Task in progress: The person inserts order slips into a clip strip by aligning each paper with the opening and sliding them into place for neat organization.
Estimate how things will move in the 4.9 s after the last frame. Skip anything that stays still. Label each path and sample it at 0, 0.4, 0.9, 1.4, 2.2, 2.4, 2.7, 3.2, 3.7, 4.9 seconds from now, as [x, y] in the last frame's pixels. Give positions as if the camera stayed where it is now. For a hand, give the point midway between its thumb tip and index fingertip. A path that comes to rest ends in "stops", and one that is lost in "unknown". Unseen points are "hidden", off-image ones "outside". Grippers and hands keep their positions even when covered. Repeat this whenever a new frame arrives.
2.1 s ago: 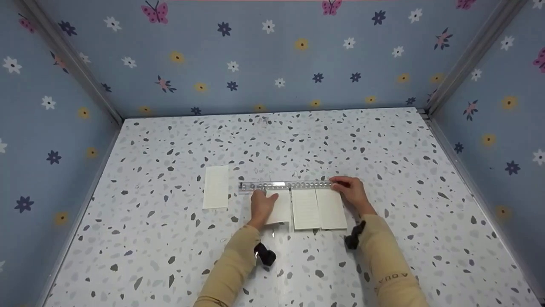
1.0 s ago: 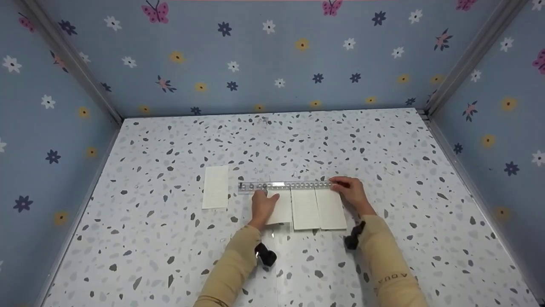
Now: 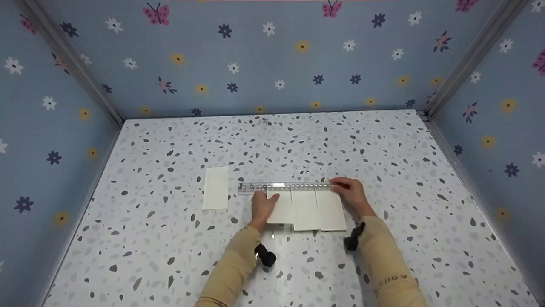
left hand: [268, 193] [265, 195] [256, 193] [236, 185] [212, 175] stops

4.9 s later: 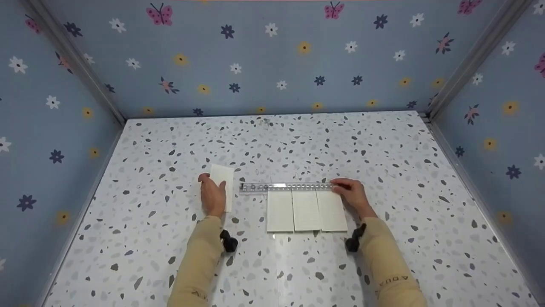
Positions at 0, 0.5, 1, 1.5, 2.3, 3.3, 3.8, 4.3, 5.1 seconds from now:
white paper order slip: [221, 188] [225, 191] [230, 196] [235, 202] [242, 212] [250, 213] [253, 212] stops
left hand: [210, 174] [213, 176] [216, 181] [221, 187] [227, 197] [236, 199] [238, 199] [238, 197] [239, 194]

